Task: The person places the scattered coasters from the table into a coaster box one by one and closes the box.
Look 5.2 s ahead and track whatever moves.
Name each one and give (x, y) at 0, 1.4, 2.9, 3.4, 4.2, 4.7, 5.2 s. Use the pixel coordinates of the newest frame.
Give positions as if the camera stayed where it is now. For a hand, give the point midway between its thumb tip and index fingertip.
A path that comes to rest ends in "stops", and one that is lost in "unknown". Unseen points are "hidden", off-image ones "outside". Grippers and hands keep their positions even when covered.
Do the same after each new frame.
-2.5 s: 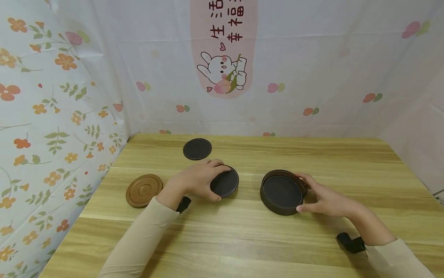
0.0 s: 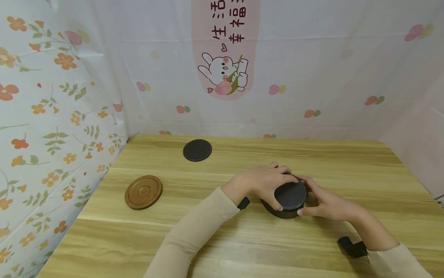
round black coaster: (197, 150) (197, 150) (197, 151) (198, 150) (198, 155) (199, 157) (200, 159)
left hand: (294, 197) (247, 169) (207, 149) (205, 151) (205, 155) (206, 157) (207, 160)

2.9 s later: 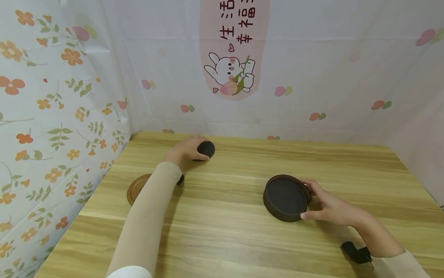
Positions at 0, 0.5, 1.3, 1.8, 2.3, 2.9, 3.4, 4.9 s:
round black coaster: (201, 151) (201, 150) (202, 155) (203, 157) (204, 160) (209, 162) (219, 165) (260, 184)
left hand: (211, 149) (209, 151) (208, 155) (210, 157) (210, 160) (215, 163) (225, 167) (266, 188)

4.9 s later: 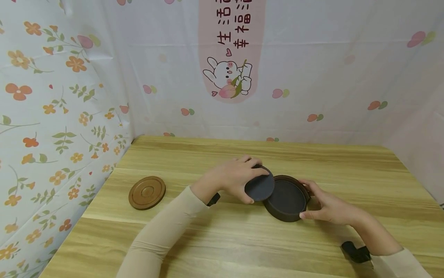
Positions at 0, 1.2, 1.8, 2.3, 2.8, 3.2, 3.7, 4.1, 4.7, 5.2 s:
round black coaster: (258, 184) (291, 195) (294, 197) (289, 198) stops
left hand: (264, 189) (297, 200) (300, 202) (297, 201) (282, 196) (264, 189) (233, 183) (214, 182) (186, 179) (165, 182)

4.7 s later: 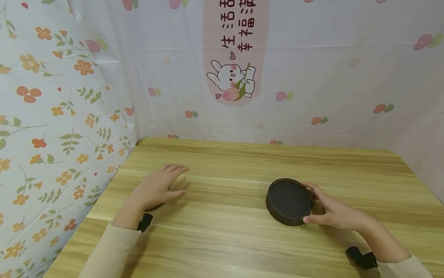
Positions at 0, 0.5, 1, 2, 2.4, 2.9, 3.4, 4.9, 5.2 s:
round brown wooden lid: (150, 194) (150, 194) (152, 193) (152, 193) (154, 194) (159, 195) (164, 195) (193, 193) (200, 192)
left hand: (189, 181) (169, 184) (161, 188) (161, 196) (163, 197) (167, 197) (172, 197) (201, 198) (208, 197)

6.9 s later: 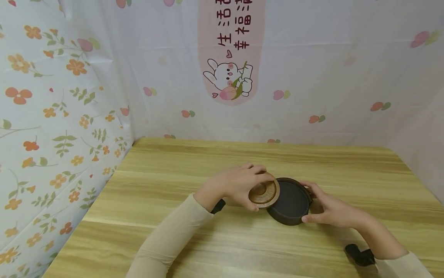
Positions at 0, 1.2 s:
round brown wooden lid: (262, 190) (293, 198)
left hand: (269, 196) (300, 204)

